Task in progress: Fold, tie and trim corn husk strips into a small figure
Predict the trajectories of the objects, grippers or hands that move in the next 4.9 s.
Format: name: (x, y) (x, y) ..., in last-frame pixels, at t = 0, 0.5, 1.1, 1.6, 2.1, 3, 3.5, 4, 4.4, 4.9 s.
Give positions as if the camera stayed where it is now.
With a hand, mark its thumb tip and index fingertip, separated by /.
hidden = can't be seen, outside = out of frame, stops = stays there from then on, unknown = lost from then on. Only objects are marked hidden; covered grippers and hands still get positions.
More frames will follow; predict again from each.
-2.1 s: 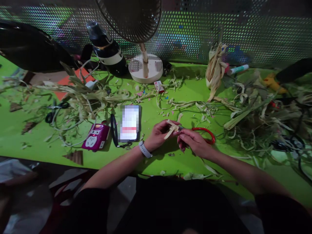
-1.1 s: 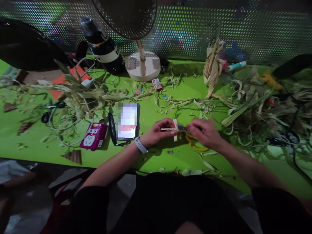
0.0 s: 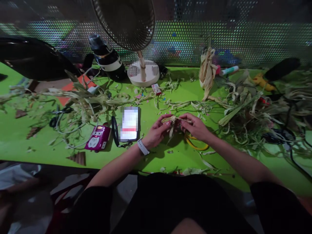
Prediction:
small knotted corn husk figure: (173, 121) (181, 108) (176, 122) (175, 122) (177, 126) (178, 129) (178, 123) (179, 129) (176, 130) (177, 132)
left hand: (170, 122)/(171, 116) (165, 115)/(168, 114) (174, 125)/(176, 130) (175, 129)/(178, 123) (177, 133)/(180, 126) (174, 126)/(174, 126) (174, 123)/(173, 125) (177, 131)/(177, 130) (176, 132)/(178, 133) (177, 134)/(180, 135)
right hand: (180, 120)/(179, 120) (189, 106)/(188, 107) (183, 119)/(178, 118) (179, 130)/(176, 123) (179, 124)/(180, 122) (179, 125)/(180, 124) (181, 121)/(182, 121) (189, 111)/(183, 122) (177, 124)/(179, 133) (180, 124)/(187, 133)

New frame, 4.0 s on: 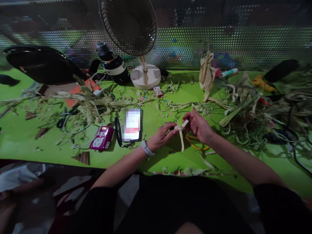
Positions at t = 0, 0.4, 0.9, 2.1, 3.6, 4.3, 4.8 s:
small knotted corn husk figure: (180, 129) (177, 130) (178, 132) (176, 129) (178, 122) (180, 122) (183, 125)
long thin corn husk strip: (183, 107) (183, 107) (183, 107) (183, 107) (192, 97) (262, 61) hidden
left hand: (178, 131)/(178, 129) (177, 131)/(179, 133) (178, 133)/(181, 135) (176, 129)/(178, 130) (167, 118)/(168, 117) (166, 118)/(165, 117) (170, 119)/(169, 119)
right hand: (190, 111)/(183, 122) (178, 124)/(180, 132) (181, 123)/(188, 132) (185, 116)/(185, 123) (200, 102)/(200, 104) (258, 69)/(239, 70) (227, 116)/(220, 115)

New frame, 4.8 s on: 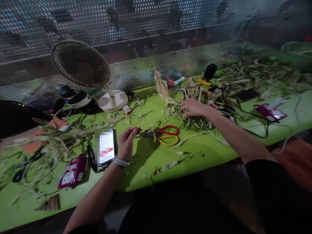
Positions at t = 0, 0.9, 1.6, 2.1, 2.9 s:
wide pale green corn husk: hidden (180, 106) (169, 98) (170, 88) (163, 97)
left hand: (136, 129)/(138, 130) (158, 114)/(159, 116) (166, 101)/(165, 106) unknown
right hand: (185, 112)/(181, 113) (189, 114)/(188, 112) (170, 97)/(172, 100) (175, 88)/(178, 89) (163, 93)/(168, 99)

